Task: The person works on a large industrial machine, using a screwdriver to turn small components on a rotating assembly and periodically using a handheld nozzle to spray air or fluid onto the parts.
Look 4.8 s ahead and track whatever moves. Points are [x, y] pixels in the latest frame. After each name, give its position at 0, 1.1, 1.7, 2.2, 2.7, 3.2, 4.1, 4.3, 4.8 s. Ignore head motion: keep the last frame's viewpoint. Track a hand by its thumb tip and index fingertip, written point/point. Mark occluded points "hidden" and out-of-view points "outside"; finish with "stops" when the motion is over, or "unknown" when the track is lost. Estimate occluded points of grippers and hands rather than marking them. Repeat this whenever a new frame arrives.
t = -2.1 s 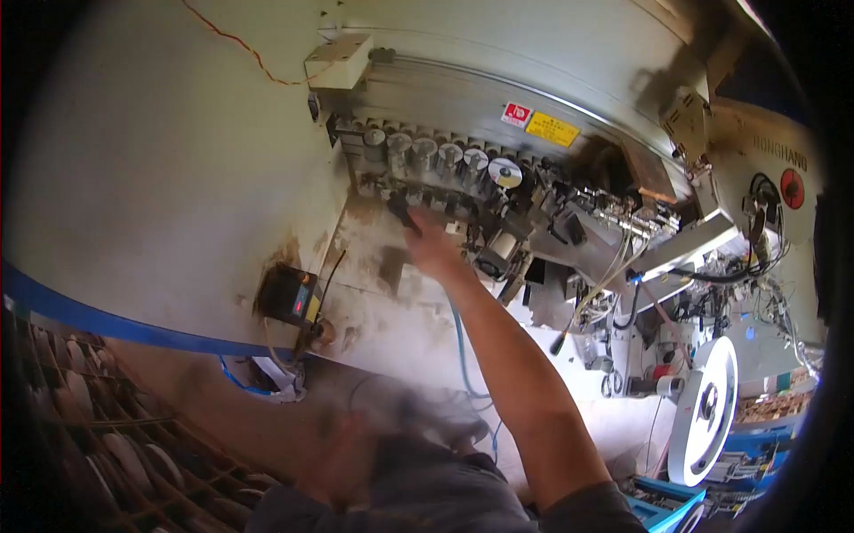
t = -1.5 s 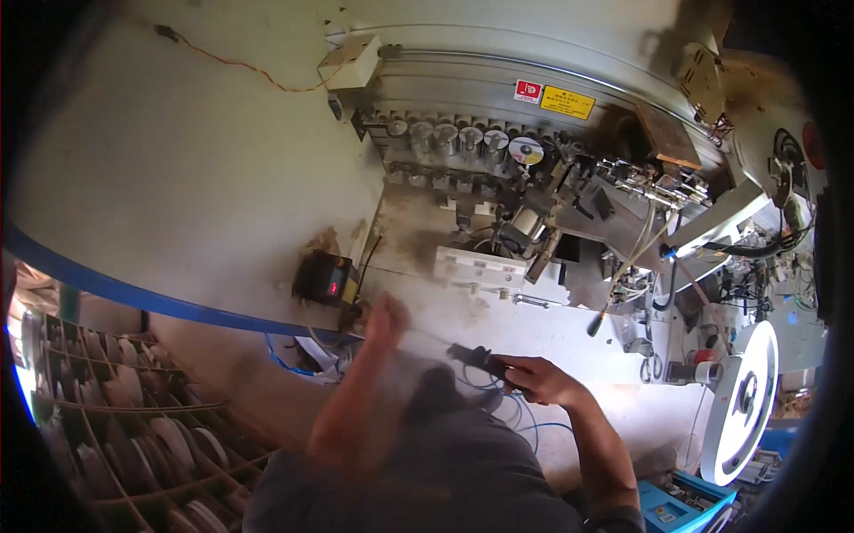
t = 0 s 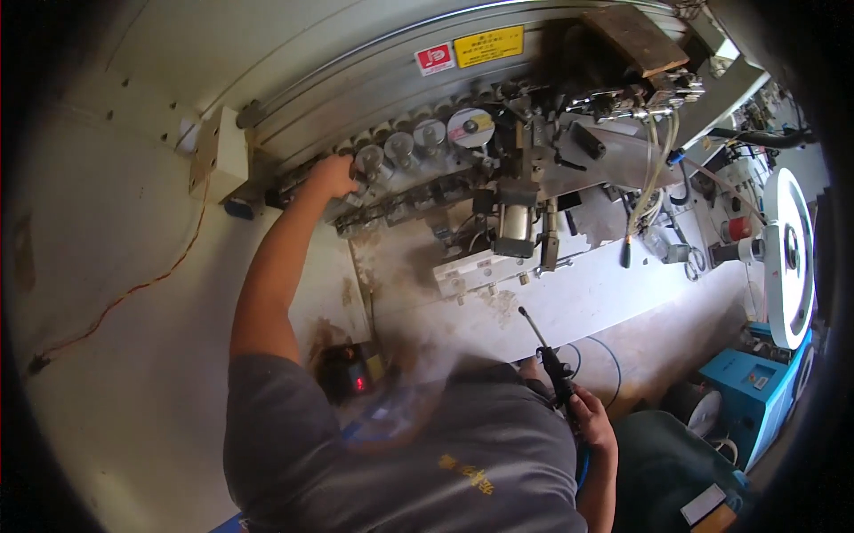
black air blow gun with blue hose: [555, 370] [568, 391] [568, 395] [565, 397] [558, 393] [579, 335] [646, 319] [660, 315] [530, 339]
left hand: [356, 186]/[349, 169] [359, 191]/[343, 166] [355, 191]/[342, 166] [352, 189]/[341, 167] [354, 187]/[340, 164] [344, 194]/[333, 163] [346, 193]/[334, 158] [341, 193]/[328, 159] [319, 200]/[314, 164]
right hand: [572, 397]/[565, 385] [569, 411]/[562, 399] [567, 414]/[562, 401] [566, 413]/[561, 399] [559, 411]/[557, 396] [568, 359]/[574, 342] [643, 333]/[632, 326] [652, 341]/[647, 327] [524, 347]/[519, 339]

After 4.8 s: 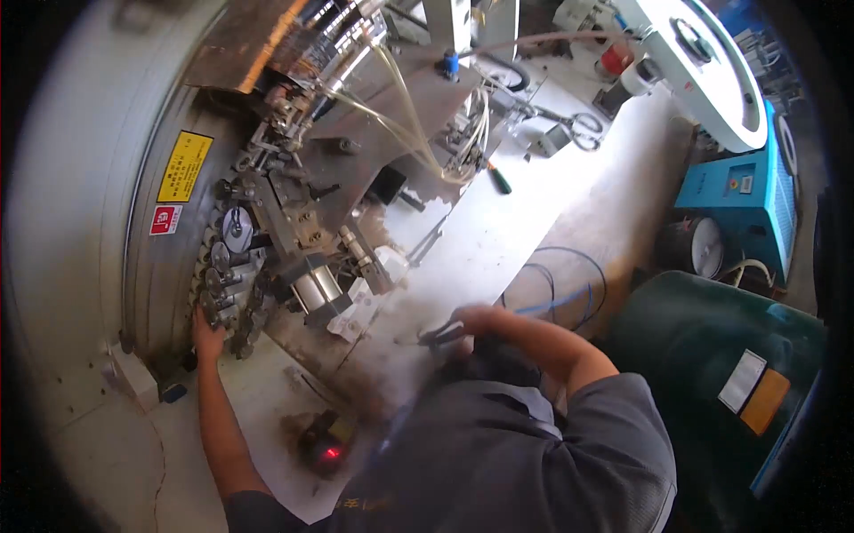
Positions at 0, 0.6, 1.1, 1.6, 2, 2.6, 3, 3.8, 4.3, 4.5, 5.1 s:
small open-end wrench: [426, 248] [444, 257] [350, 242] [293, 157] [288, 158] [274, 157] [282, 159] [282, 160] [281, 158] stops
thin metal bolt: hidden [246, 263] [277, 150] [279, 151] [280, 153] [277, 152] [274, 153] [278, 151] stops
left hand: [218, 329]/[196, 307] [235, 280]/[235, 273] [269, 160]/[265, 155] [271, 160]/[269, 159] [272, 161]/[269, 160] [273, 156]/[265, 151] [274, 154]/[266, 149] [277, 160]/[268, 154] stops
right hand: [456, 333]/[449, 326] [454, 264]/[453, 261] [401, 255]/[372, 233] [322, 169]/[315, 179] [310, 162]/[303, 173] [298, 159]/[293, 167] [302, 160]/[288, 166] [298, 161]/[276, 165] stops

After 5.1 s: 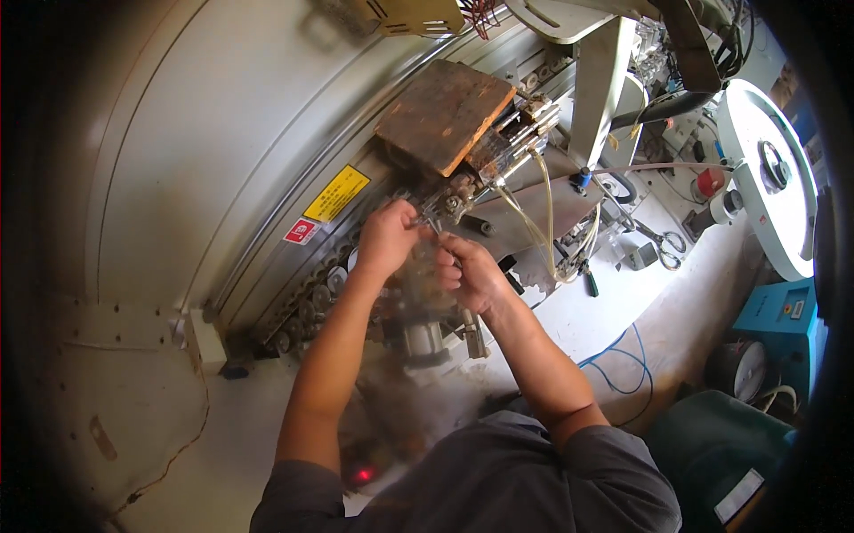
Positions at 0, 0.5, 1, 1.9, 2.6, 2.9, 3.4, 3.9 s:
right hand: [444, 237]/[429, 236] [443, 237]/[427, 235] [441, 236]/[429, 234] [443, 238]/[430, 235] [440, 244]/[430, 248] [443, 246]/[447, 250] stops

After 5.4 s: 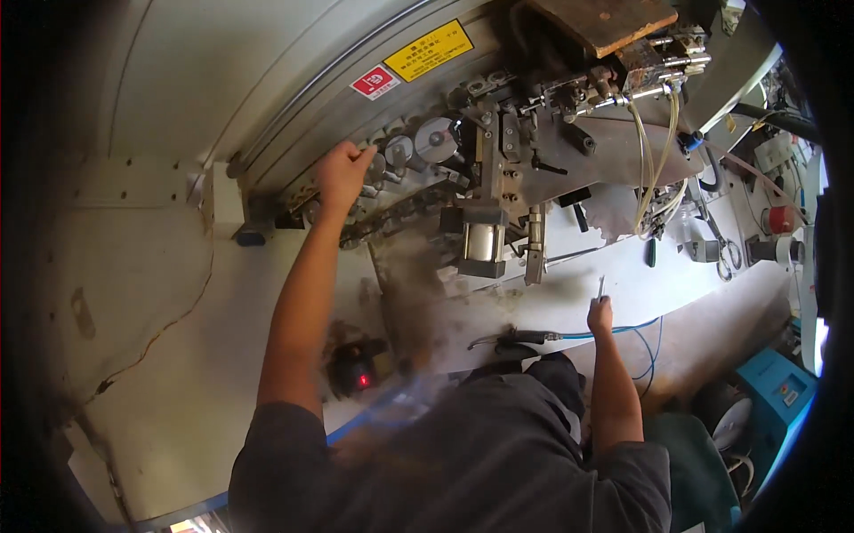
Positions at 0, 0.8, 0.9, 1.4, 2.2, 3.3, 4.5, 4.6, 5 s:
small open-end wrench: [600, 292] [599, 265] stops
left hand: [371, 153]/[361, 151] [419, 167]/[409, 148] [411, 165]/[401, 144] [412, 164]/[405, 142] [408, 165]/[394, 143] [411, 159]/[406, 143] [418, 167]/[405, 149] [417, 164]/[401, 146] [410, 167]/[395, 146]
right hand: [591, 299]/[598, 297] [597, 408]/[598, 408] [596, 402]/[596, 401] [593, 403]/[591, 401] [588, 406]/[586, 403] [584, 408]/[578, 410] stops

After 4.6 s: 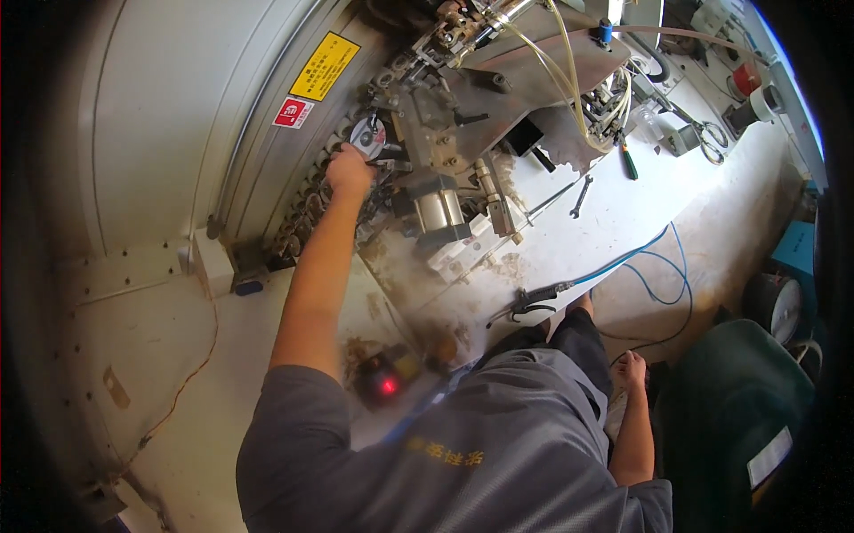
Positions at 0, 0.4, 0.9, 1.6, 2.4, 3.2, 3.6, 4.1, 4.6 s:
black air blow gun with blue hose: [536, 296] [536, 296] [536, 296] [521, 321] [389, 216] stops
right hand: [628, 351]/[623, 356] [627, 349]/[622, 353] [580, 313]/[581, 303] [531, 337]/[533, 324] [392, 218]/[386, 225] stops

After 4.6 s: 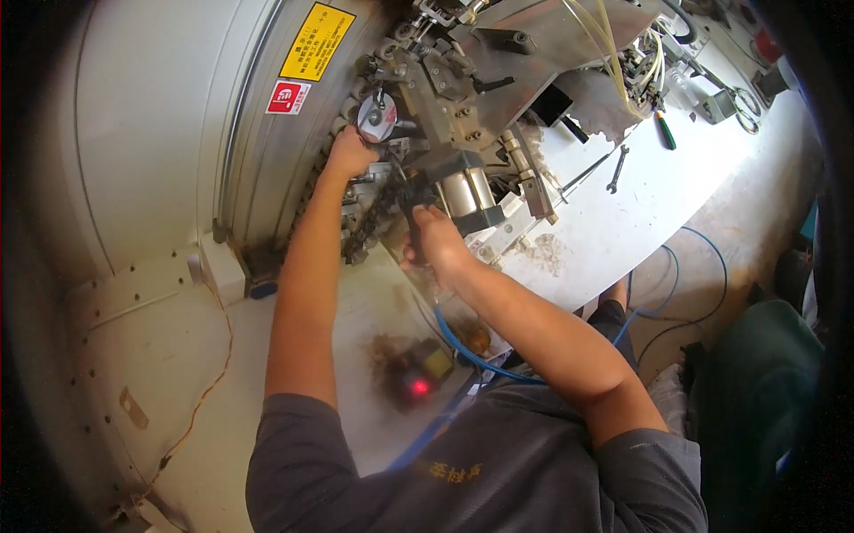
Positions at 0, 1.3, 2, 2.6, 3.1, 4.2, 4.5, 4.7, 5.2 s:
black air blow gun with blue hose: [414, 203] [411, 199] [413, 198] [416, 209] [414, 221] [412, 219] [412, 222] [412, 226] [402, 215]
left hand: [376, 152]/[363, 137] [383, 151]/[369, 142] [379, 148]/[366, 138] [395, 150]/[365, 105] [386, 137]/[367, 114] [371, 172]/[359, 163] [368, 171]/[358, 166] [361, 173]/[351, 165] [368, 174]/[351, 167]
right hand: [415, 209]/[409, 217] [408, 206]/[405, 212] [411, 205]/[406, 209] [403, 226]/[420, 190] [409, 245]/[418, 204] [410, 236]/[411, 209] [411, 236]/[411, 215] [412, 238]/[416, 221] [403, 218]/[406, 222]

